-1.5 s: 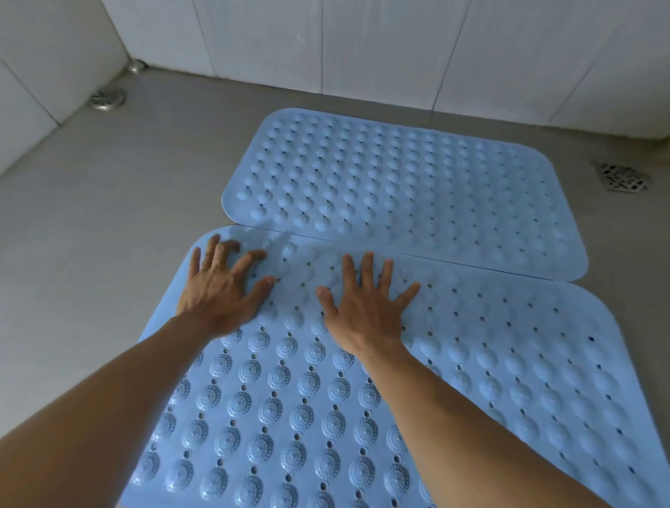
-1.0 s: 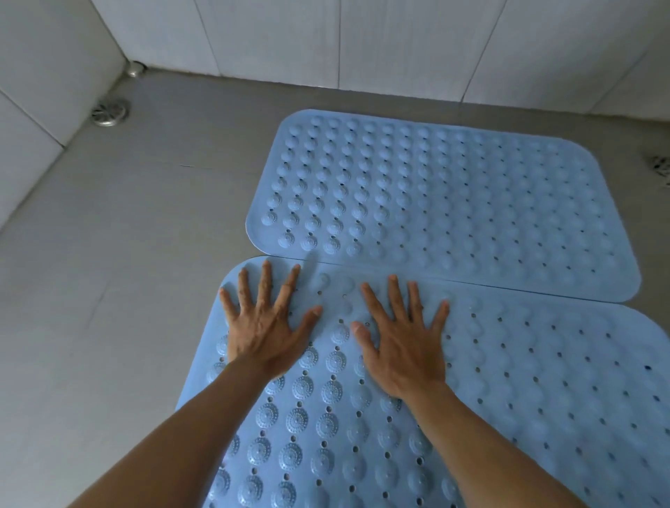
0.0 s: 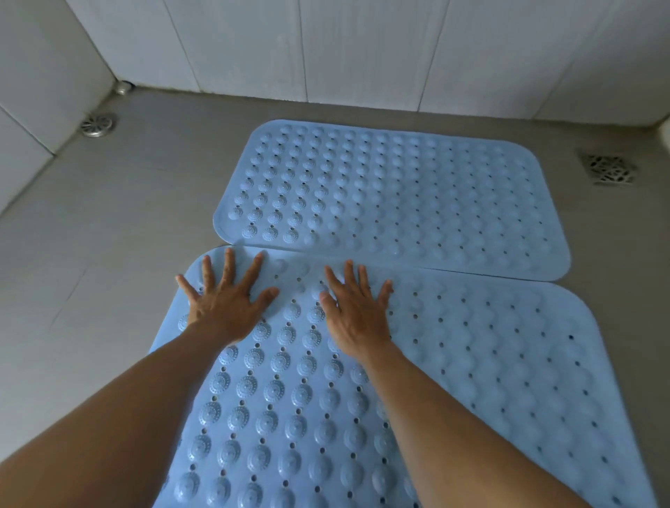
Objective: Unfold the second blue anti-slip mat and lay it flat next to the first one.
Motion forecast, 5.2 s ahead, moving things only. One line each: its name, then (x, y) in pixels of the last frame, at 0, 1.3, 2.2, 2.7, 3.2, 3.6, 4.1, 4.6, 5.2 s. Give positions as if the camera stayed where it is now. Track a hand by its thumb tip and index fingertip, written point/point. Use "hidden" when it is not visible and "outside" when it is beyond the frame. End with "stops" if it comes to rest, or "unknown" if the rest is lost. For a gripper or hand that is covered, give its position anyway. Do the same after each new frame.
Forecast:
left hand: (273, 286)/(258, 249) (488, 327)/(467, 283) (369, 341)/(356, 299) (239, 369)/(228, 324) (242, 364)/(229, 321) (242, 367)/(229, 321) (347, 398)/(333, 348) (483, 428)/(452, 367) (485, 422)/(450, 362)
right hand: (325, 292)/(329, 265) (523, 326)/(539, 291) (428, 346)/(446, 311) (276, 390)/(301, 346) (273, 384)/(279, 343) (274, 384)/(279, 343) (413, 421)/(398, 387) (509, 445)/(537, 389) (524, 435)/(539, 388)

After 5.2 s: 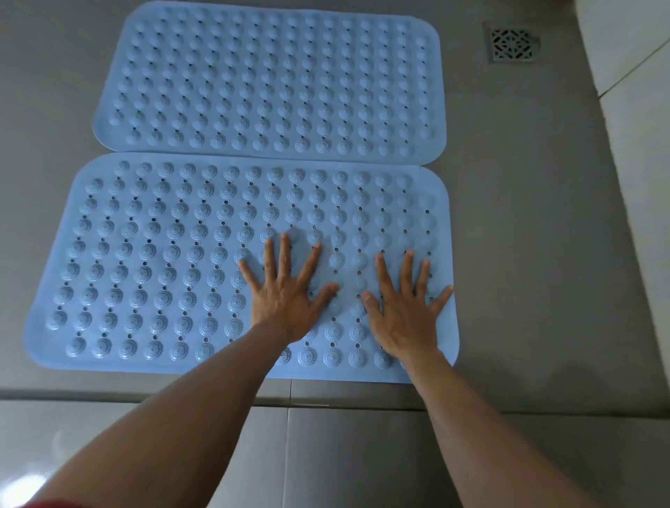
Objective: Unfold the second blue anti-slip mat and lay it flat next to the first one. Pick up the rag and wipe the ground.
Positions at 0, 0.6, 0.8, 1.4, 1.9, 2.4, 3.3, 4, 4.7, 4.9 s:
left hand: (335, 282)/(314, 240) (321, 251)/(302, 204) (313, 189)/(290, 131) unknown
right hand: (367, 289)/(385, 253) (367, 261)/(383, 231) (372, 212)/(389, 178) unknown

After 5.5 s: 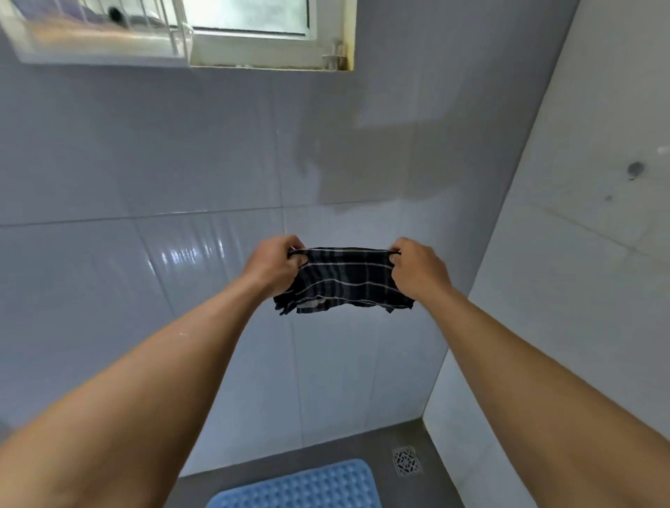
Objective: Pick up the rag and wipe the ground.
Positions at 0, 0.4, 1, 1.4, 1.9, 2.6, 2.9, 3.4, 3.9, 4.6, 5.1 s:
black plaid rag: (345, 278) (263, 340) (232, 424) (232, 468) (230, 495) (233, 483) (236, 482) (260, 474) (282, 469) (318, 460) (326, 457)
left hand: (303, 254)/(306, 254) (219, 326)/(223, 325) (199, 415)/(200, 416) (206, 462)/(206, 463) (206, 487)/(206, 487) (223, 487)/(218, 472) (231, 484)/(221, 470) (256, 476)/(245, 463) (278, 470)/(268, 458) (316, 461)/(304, 450) (323, 461)/(313, 447)
right hand: (401, 258)/(391, 255) (311, 312)/(308, 318) (261, 400)/(260, 403) (255, 449)/(254, 453) (250, 472)/(250, 477) (236, 484)/(243, 467) (241, 481)/(251, 462) (266, 474)/(274, 456) (289, 468)/(296, 450) (326, 460)/(332, 443) (335, 458)/(339, 442)

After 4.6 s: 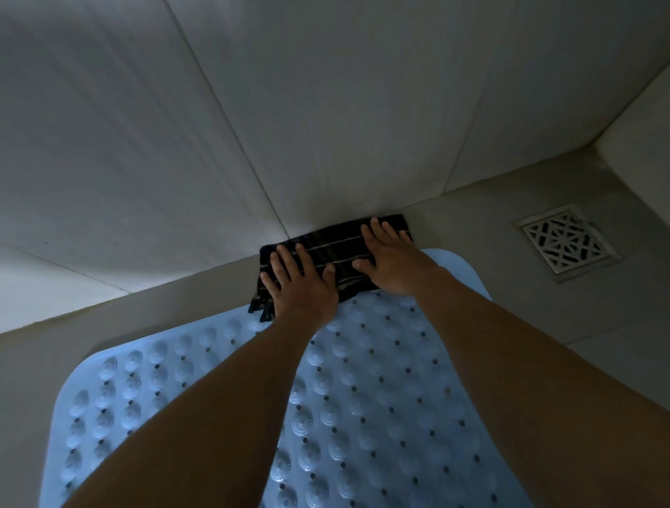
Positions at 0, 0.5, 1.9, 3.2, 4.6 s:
black plaid rag: (335, 262) (354, 254) (481, 256) (517, 272) (602, 321)
left hand: (328, 264)/(296, 244) (347, 262)/(317, 237) (466, 244)/(464, 213) (505, 263)/(505, 222) (592, 314)/(555, 273)
right hand: (355, 258)/(365, 223) (376, 253)/(383, 219) (497, 276)/(535, 255) (541, 296)/(592, 289) (637, 333)/(647, 293)

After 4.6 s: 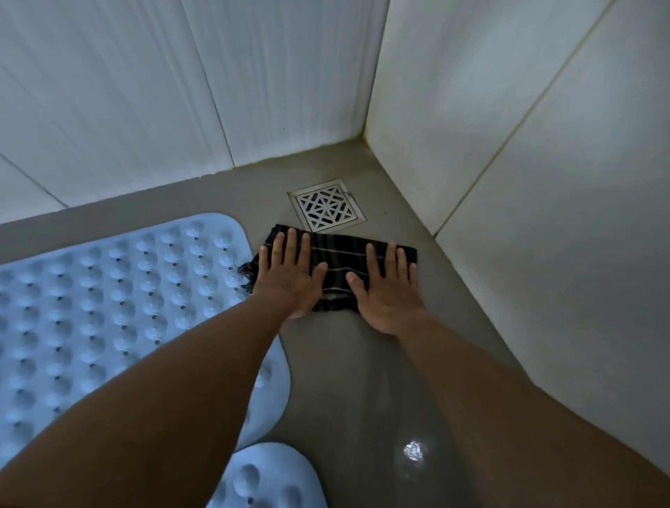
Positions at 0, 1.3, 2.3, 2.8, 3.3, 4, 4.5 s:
black plaid rag: (335, 268) (371, 316) (381, 350) (415, 413) (457, 506) outside outside
left hand: (323, 261)/(304, 231) (361, 323)/(334, 292) (376, 358)/(341, 325) (413, 426)/(371, 390) outside/(413, 483) outside outside
right hand: (352, 273)/(371, 245) (392, 315)/(382, 281) (407, 348)/(397, 310) (444, 410)/(428, 367) (488, 497)/(469, 446) outside outside

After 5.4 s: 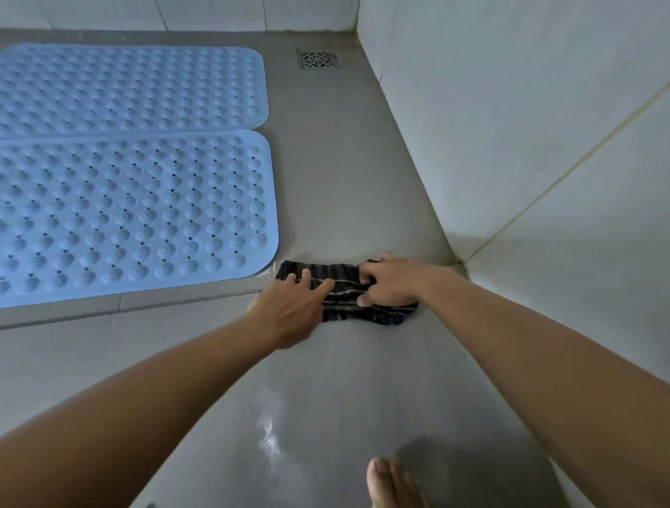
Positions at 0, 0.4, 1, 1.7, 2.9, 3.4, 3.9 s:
black plaid rag: (344, 292) (341, 292) (283, 312) (221, 323) (7, 360) outside outside
left hand: (322, 302)/(326, 278) (342, 292)/(335, 267) (282, 321)/(257, 288) (212, 327)/(187, 298) outside outside outside
right hand: (358, 296)/(364, 285) (355, 301)/(361, 274) (297, 309)/(306, 285) (237, 324)/(254, 294) (18, 375)/(44, 328) outside outside

